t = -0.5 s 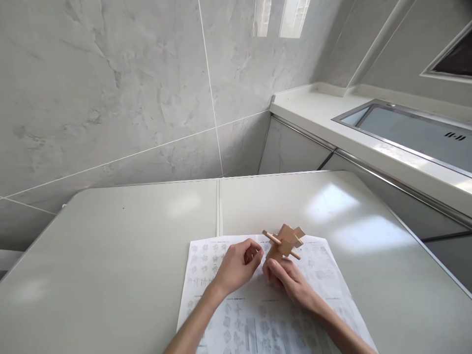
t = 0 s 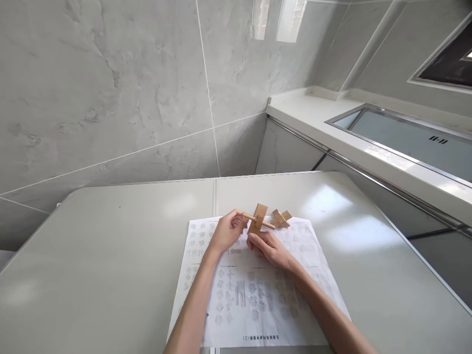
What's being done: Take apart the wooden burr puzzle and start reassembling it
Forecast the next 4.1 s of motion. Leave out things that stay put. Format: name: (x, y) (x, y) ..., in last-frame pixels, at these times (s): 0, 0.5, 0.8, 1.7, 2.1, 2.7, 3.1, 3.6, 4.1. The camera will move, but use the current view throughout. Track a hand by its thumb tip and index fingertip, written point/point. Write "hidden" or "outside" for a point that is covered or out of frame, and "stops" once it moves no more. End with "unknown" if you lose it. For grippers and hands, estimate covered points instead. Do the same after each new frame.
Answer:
flat wooden piece with C-shaped notch: (255, 225) (244, 215) (242, 215) (243, 213) (241, 212) (244, 212) (245, 209) (248, 205) (244, 206)
flat wooden piece with C-shaped notch: (260, 213) (246, 206) (246, 209) (242, 211) (236, 209) (235, 209) (237, 206) (240, 211) (230, 208)
flat wooden piece with closed slot: (257, 220) (245, 213) (248, 218) (245, 220) (241, 217) (244, 214) (244, 211) (233, 210) (222, 213)
left hand: (251, 216)/(251, 221) (226, 199)/(245, 205) (235, 205)/(251, 213) (232, 205)/(253, 213) (233, 209)/(244, 210) (235, 214)/(244, 209) (235, 213)/(237, 203) (228, 208)/(234, 203) (214, 205)/(225, 201)
right hand: (248, 233)/(254, 252) (238, 225)/(252, 245) (237, 229)/(247, 253) (241, 236)/(248, 251) (241, 225)/(246, 241) (242, 224)/(245, 237) (244, 222)/(246, 235) (254, 220)/(249, 230) (247, 216)/(247, 231)

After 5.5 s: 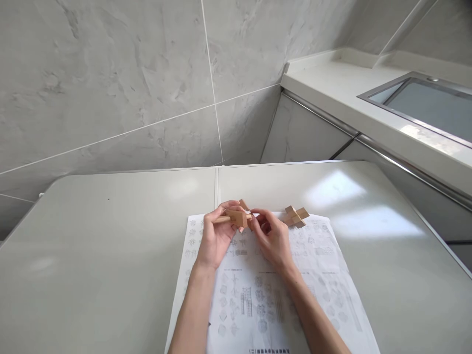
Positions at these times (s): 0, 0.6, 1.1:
right hand: (251, 217)/(249, 217) (254, 209)/(252, 212) (259, 207)/(256, 210)

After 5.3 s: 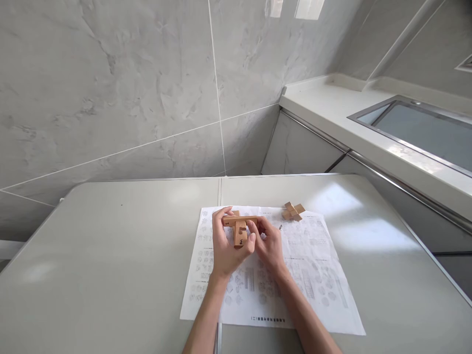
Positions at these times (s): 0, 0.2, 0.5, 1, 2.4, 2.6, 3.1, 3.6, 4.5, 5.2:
flat wooden piece with C-shaped notch: (235, 213) (235, 213) (235, 213) (235, 213) (223, 211) (227, 216) (228, 219) (227, 219) (224, 219) (211, 222)
flat wooden piece with C-shaped notch: (240, 234) (243, 234) (249, 234) (249, 227) (237, 225) (237, 225) (237, 225) (237, 226) (227, 223) (222, 224)
flat wooden piece with closed slot: (241, 218) (246, 218) (252, 219) (258, 214) (255, 234) (253, 234) (251, 233) (251, 233) (232, 225) (233, 223)
left hand: (251, 234)/(232, 210) (255, 235)/(236, 210) (262, 237)/(241, 210) (243, 218)/(233, 213) (224, 217)/(217, 210) (227, 219)/(221, 213) (227, 222)/(224, 214) (246, 238)/(243, 215) (229, 228)/(230, 210) (254, 237)/(259, 234)
right hand: (249, 222)/(250, 231) (252, 220)/(250, 228) (256, 218)/(253, 220) (262, 216)/(262, 220) (259, 215)/(255, 217) (257, 216)/(254, 218) (255, 218)/(252, 214) (256, 219)/(252, 215) (255, 222)/(249, 219) (271, 209)/(264, 216)

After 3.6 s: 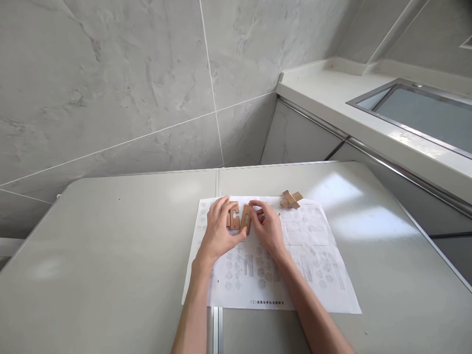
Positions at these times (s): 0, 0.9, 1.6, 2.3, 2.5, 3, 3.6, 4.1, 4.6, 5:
flat wooden piece with C-shaped notch: (223, 209) (220, 209) (206, 211) stops
flat wooden piece with C-shaped notch: (234, 215) (223, 212) (216, 211) stops
flat wooden piece with closed slot: (246, 219) (227, 213) (227, 209) (227, 209) (227, 209) (227, 209) (227, 209) (227, 209) hidden hidden
small wooden cross burr puzzle: (291, 200) (291, 200) (291, 200) (291, 198) (289, 195) (254, 212) (240, 216) (238, 212) (235, 209) (232, 209)
left hand: (243, 227)/(240, 205) (226, 219)/(226, 201) (250, 226)/(256, 223) (253, 227)/(257, 225) (254, 225)/(257, 223) (253, 224)/(253, 201) (250, 226)/(242, 206) (252, 220)/(244, 205) (248, 217)/(238, 203) (247, 216)/(236, 203)
right hand: (252, 209)/(248, 205) (252, 212)/(246, 209) (267, 198)/(261, 205) (296, 193)/(283, 204) (287, 196)/(280, 207) (260, 216)/(269, 242) (245, 224)/(242, 233) (241, 218)/(243, 220) (245, 216)/(238, 209) (248, 212)/(244, 207)

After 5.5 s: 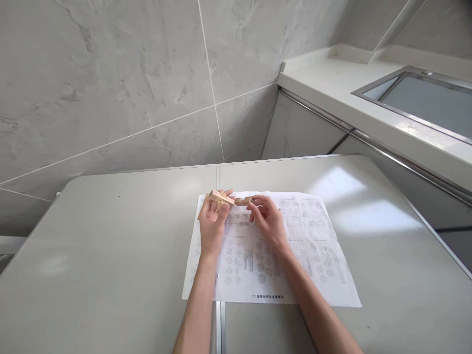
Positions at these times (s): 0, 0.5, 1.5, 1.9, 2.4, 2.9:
small wooden cross burr puzzle: (221, 199) (222, 198) (232, 203) (236, 207) (238, 208) (239, 210)
notched wooden bar: (223, 198) (225, 197) (235, 202) (238, 202) (251, 195) (249, 197)
left hand: (227, 202)/(226, 193) (228, 200)/(228, 194) (243, 207)/(239, 195) (249, 213)/(243, 200) (257, 214)/(240, 194) (251, 214)/(244, 199)
right hand: (250, 204)/(251, 201) (245, 210)/(246, 208) (242, 211)/(240, 205) (246, 209)/(241, 209) (256, 200)/(255, 204) (254, 203)/(258, 209)

